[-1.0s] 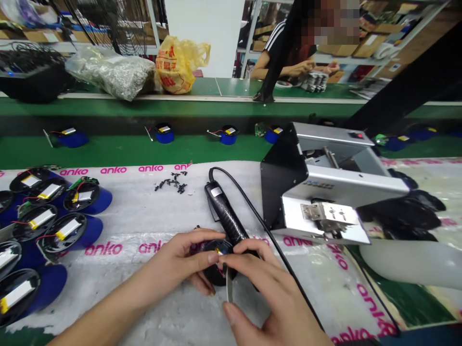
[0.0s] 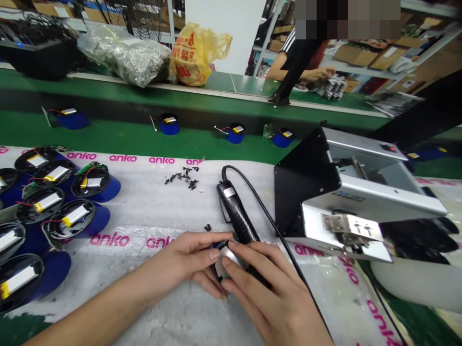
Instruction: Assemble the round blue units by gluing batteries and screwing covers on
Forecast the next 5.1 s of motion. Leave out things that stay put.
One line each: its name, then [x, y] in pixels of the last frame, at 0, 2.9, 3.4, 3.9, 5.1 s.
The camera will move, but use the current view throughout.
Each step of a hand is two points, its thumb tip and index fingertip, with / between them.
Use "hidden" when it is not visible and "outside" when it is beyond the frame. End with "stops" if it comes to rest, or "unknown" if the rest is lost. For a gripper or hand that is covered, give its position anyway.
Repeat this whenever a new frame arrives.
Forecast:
round blue unit with battery and wired circuit board: [226, 261] hidden [233, 261] [227, 268] [212, 261]
round black cover: hidden outside [367, 324] [286, 294] [224, 270]
right hand: [235, 276]/[224, 262] outside [412, 321]/[362, 264] [266, 323]/[277, 272] [223, 291]/[223, 247]

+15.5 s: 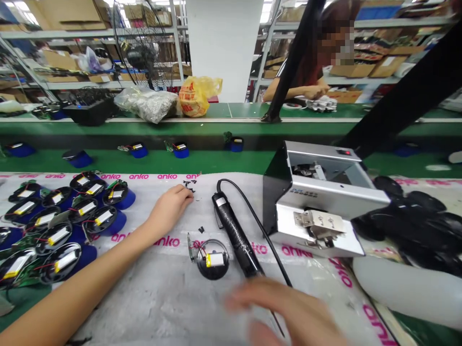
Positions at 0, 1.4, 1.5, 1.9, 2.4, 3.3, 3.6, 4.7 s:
round blue unit with battery and wired circuit board: [213, 259] [207, 244] [208, 244] [207, 241] [213, 251] stops
left hand: [191, 199]/[193, 200] [201, 221]/[205, 228] [201, 222]/[205, 228] [204, 227]/[208, 220] [217, 280]/[228, 223] [222, 244]/[230, 237] [216, 256]/[229, 238] [218, 251]/[229, 235]
right hand: [221, 285]/[209, 267] [208, 238]/[202, 227] [208, 238]/[202, 228] [205, 244]/[203, 225] [225, 259]/[215, 235] [224, 272]/[217, 243] [220, 254]/[212, 232] [218, 259]/[213, 244]

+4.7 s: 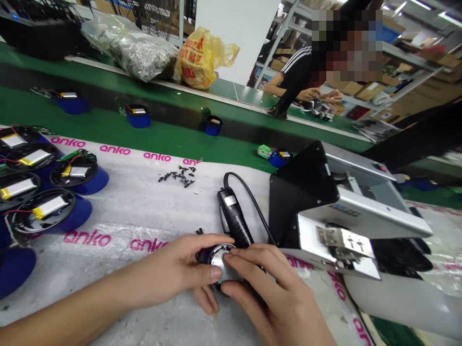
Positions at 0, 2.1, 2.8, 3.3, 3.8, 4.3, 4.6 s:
round blue unit with battery and wired circuit board: [222, 265] hidden [225, 269] [226, 270] [226, 270] [215, 264] [211, 261]
round black cover: hidden outside [319, 325] [284, 305] [264, 299] [231, 275] [225, 274]
right hand: [229, 280]/[223, 261] outside/[391, 298] unknown

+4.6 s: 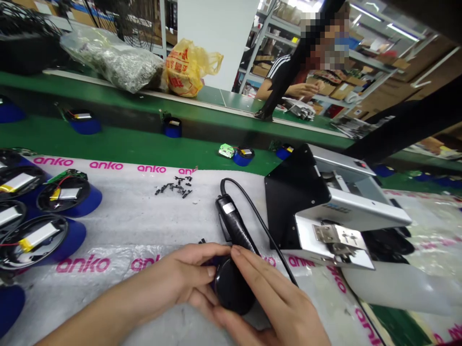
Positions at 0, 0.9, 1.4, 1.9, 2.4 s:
black corded electric screwdriver: [238, 232] [238, 232] [238, 232] [243, 241] hidden
left hand: [227, 272]/[239, 254] [221, 269]/[235, 249] [214, 289]/[238, 251] [248, 281]/[244, 260] [252, 278]/[238, 256]

